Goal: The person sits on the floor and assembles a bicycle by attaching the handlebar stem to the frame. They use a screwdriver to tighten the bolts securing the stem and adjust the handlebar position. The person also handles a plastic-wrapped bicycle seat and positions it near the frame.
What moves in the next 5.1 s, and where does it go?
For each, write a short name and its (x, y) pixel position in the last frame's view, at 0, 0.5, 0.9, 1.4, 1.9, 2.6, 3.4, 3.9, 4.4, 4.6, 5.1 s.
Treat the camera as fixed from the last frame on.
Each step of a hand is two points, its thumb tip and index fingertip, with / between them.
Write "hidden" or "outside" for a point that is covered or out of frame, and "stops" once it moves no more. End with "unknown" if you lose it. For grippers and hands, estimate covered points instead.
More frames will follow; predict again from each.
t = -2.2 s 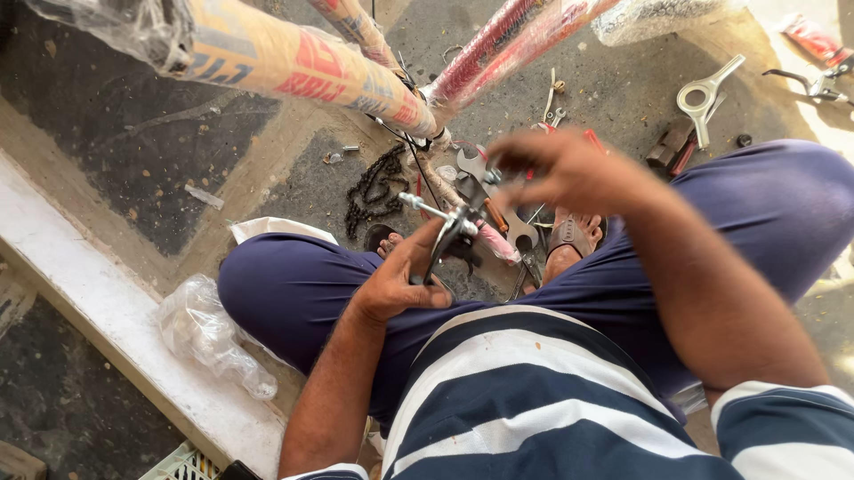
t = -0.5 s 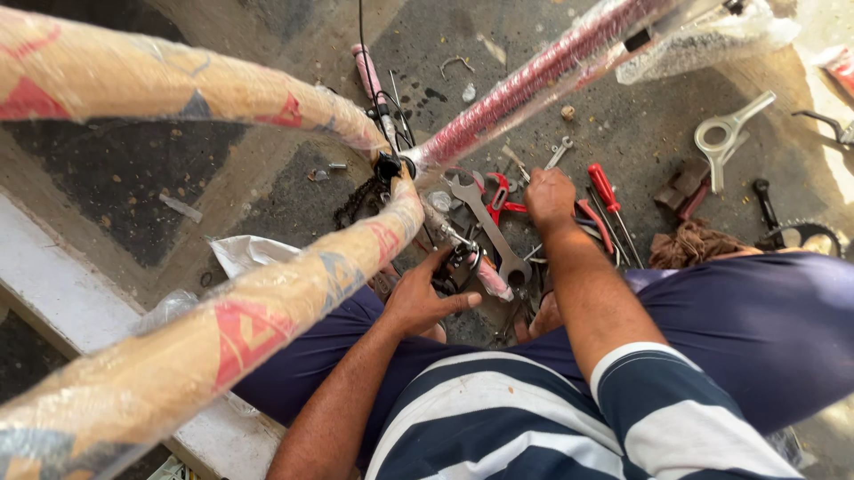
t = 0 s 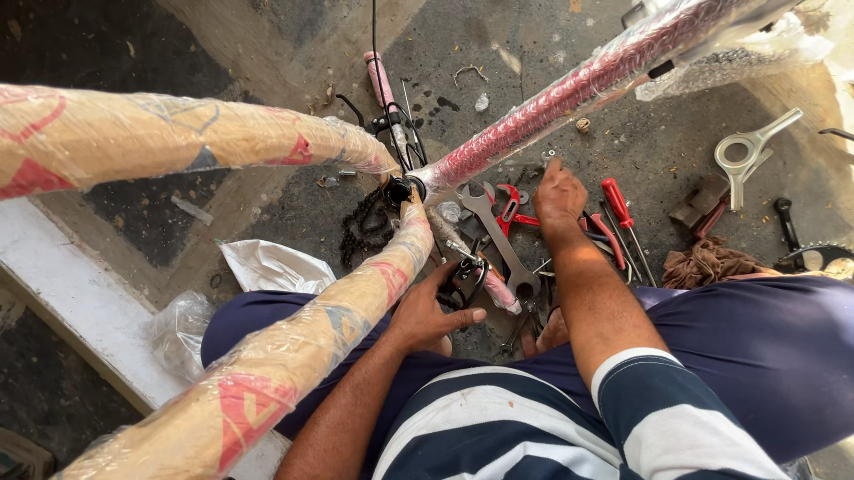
black brake caliper: (467, 276) (467, 277) (464, 286) (452, 289) (436, 311) (360, 266) (385, 253) (396, 259) (423, 259) (408, 263) (409, 261)
small silver spanner: (550, 160) (565, 166) (570, 146) (528, 229) (487, 264) (465, 282) (441, 276) (461, 272) (462, 292) (463, 302) (469, 310)
white cord scrap: (523, 164) (529, 178) (538, 185) (550, 195) (563, 205) stops
left hand: (483, 319)/(455, 262) (481, 317)/(458, 257) (481, 332)/(460, 261) (458, 338)/(462, 268) (382, 332)/(462, 299) (392, 302)/(361, 229) (428, 277)/(352, 226) (438, 276)/(357, 238) (424, 272)/(461, 267) (414, 280)/(443, 266) (414, 276)/(441, 257)
right hand: (551, 177)/(556, 171) (560, 171)/(559, 168) (556, 165)/(561, 150) (496, 250)/(507, 226) (469, 277)/(474, 277) (465, 293)/(460, 266) (445, 290)/(451, 279) (455, 287)/(458, 271) (437, 304)/(420, 307) (439, 301)/(443, 297) (436, 316)/(431, 304)

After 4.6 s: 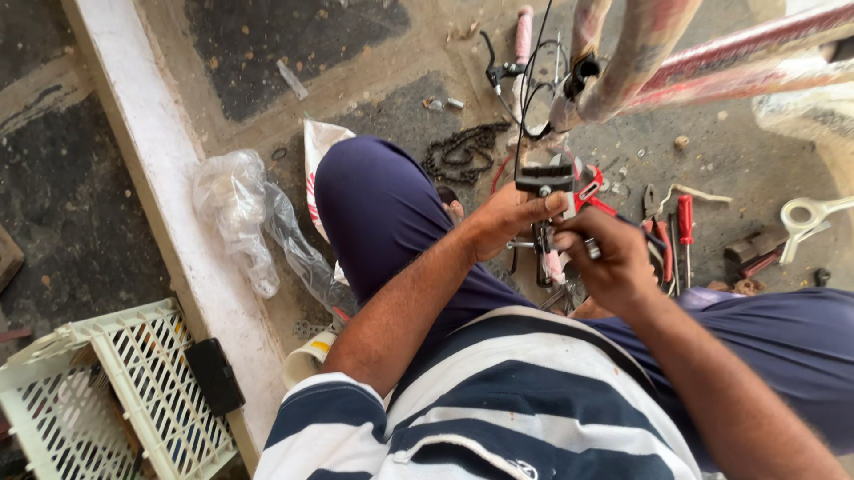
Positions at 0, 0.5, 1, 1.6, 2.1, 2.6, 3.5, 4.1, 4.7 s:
black brake caliper: (543, 188) (544, 188) (533, 175) (507, 158) (499, 156) (488, 143) (432, 87) (421, 91) (468, 116)
small silver spanner: (588, 245) (605, 249) (619, 234) (602, 236) (586, 246) (598, 242) hidden hidden hidden
black brake cable: (532, 64) (532, 64) (532, 64) (532, 64) (532, 64) (532, 64) (543, 75) (524, 117) (424, 105)
left hand: (558, 200)/(567, 210) (560, 197)/(566, 201) (552, 182)/(554, 182) (510, 138)/(519, 155) (501, 140)/(512, 146) (486, 130)/(506, 138) (428, 72)/(451, 79) (414, 76)/(450, 87) (482, 166)/(492, 106)
right hand: (560, 238)/(563, 235) (558, 247)/(560, 233) (564, 238)/(566, 219) (556, 242)/(550, 219) (563, 251)/(553, 234) (558, 234)/(551, 221) (528, 114)/(533, 104) (526, 124)/(529, 121) (509, 167)/(500, 154)

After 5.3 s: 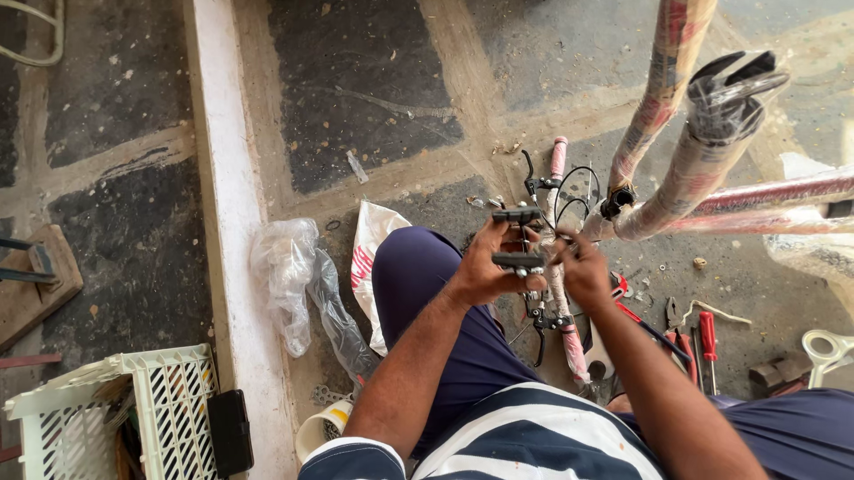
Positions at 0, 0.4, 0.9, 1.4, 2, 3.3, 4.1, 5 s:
black brake caliper: (518, 240) (540, 278) (463, 184) (469, 187) (483, 192) (485, 189) (503, 192) (487, 193)
black brake cable: (554, 235) (537, 223) (536, 258) (536, 265) (534, 269) (509, 237) (525, 247) (549, 262)
left hand: (541, 284)/(530, 219) (556, 324)/(559, 238) (447, 175)/(476, 162) (452, 180)/(483, 171) (483, 189)/(495, 182) (497, 194)/(499, 180) (529, 211)/(512, 195) (504, 195)/(495, 179)
right hand: (554, 244)/(553, 230) (529, 220)/(517, 199) (555, 279)/(552, 265) (548, 280)/(547, 267) (541, 268)/(541, 257) (513, 235)/(516, 232) (526, 234)/(528, 226) (555, 259)/(551, 254)

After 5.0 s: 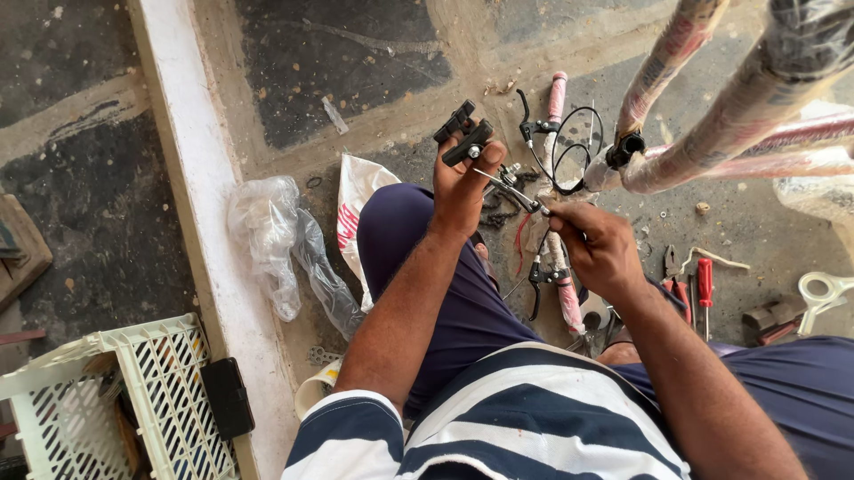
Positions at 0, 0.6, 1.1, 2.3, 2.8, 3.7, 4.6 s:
black brake caliper: (476, 149) (494, 152) (523, 187) (521, 165) (520, 159) (530, 173) (529, 179)
left hand: (496, 151)/(485, 133) (522, 193)/(501, 120) (551, 253)/(530, 124) (552, 219)/(548, 194) (543, 218)/(528, 152) (548, 233)/(506, 104) (546, 227)/(536, 120)
right hand: (553, 219)/(548, 214) (543, 206)/(539, 194) (533, 162)/(533, 158) (527, 142)/(528, 155) (548, 154)/(550, 158) (543, 213)/(546, 226) (551, 221)/(545, 226)

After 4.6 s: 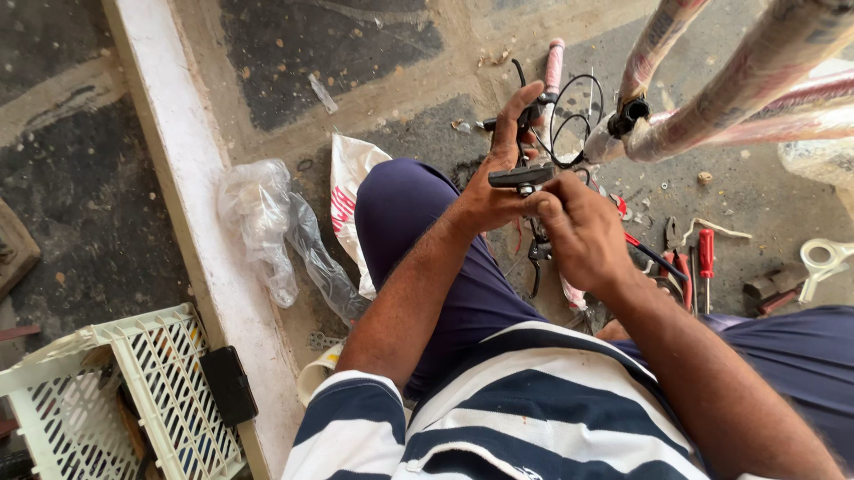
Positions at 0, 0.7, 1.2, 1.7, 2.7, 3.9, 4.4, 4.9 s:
black brake caliper: (524, 155) (505, 142) (490, 141) (500, 145) (494, 141) (503, 148) (504, 138) (505, 138)
small silver spanner: hidden (618, 241) (575, 213) (528, 195) (551, 188) (571, 190) (559, 188) (540, 189)
black brake cable: hidden (557, 188) (551, 185) (542, 131) (519, 209) (516, 215) (540, 190) (536, 196)
left hand: (543, 206)/(531, 91) (536, 176)/(504, 78) (523, 151)/(494, 93) (527, 153)/(509, 107) (540, 165)/(481, 87) (571, 175)/(486, 88) (550, 163)/(496, 88) (545, 156)/(506, 95)
right hand: (548, 199)/(542, 204) (624, 164)/(606, 176) (580, 238)/(573, 202) (531, 204)/(523, 172) (564, 213)/(570, 207) (567, 219)/(585, 231) (580, 209)/(570, 190) (552, 206)/(539, 174)

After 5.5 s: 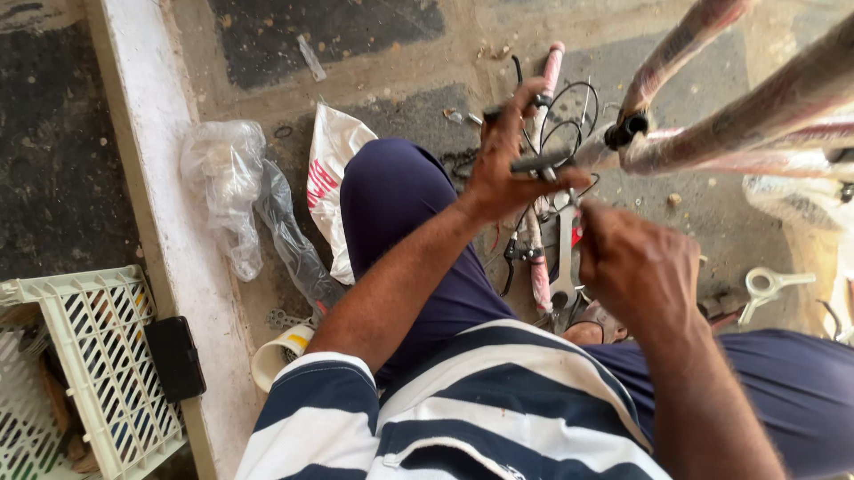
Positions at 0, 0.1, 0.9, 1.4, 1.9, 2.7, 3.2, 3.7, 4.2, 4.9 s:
black brake caliper: (531, 141) (526, 136) (515, 134) (523, 136) (517, 182) (582, 281) (455, 191) (470, 228) (463, 237) (466, 236)
small silver spanner: (564, 195) (567, 195) (559, 194) (549, 197) (562, 244) (558, 231) (557, 226) hidden hidden hidden
black brake cable: (576, 193) (551, 190) (551, 191) (587, 183) (607, 196) (542, 185) (514, 180) (500, 168) (500, 163) (491, 162)
left hand: (582, 187)/(541, 83) (572, 169)/(527, 82) (563, 162)/(519, 80) (573, 177)/(521, 84) (585, 205)/(494, 117) (603, 317)/(594, 225) (470, 183)/(464, 168) (480, 206)/(479, 198) (482, 208)/(483, 194) (478, 208)/(478, 191)
right hand: (593, 231)/(594, 236) (588, 217)/(584, 201) (578, 216)/(571, 200) (564, 212)/(560, 207) (559, 247)/(566, 202) (610, 292)/(602, 261) (563, 237)/(559, 223) (531, 218)/(518, 241) (507, 231)/(508, 244) (514, 225)/(504, 232)

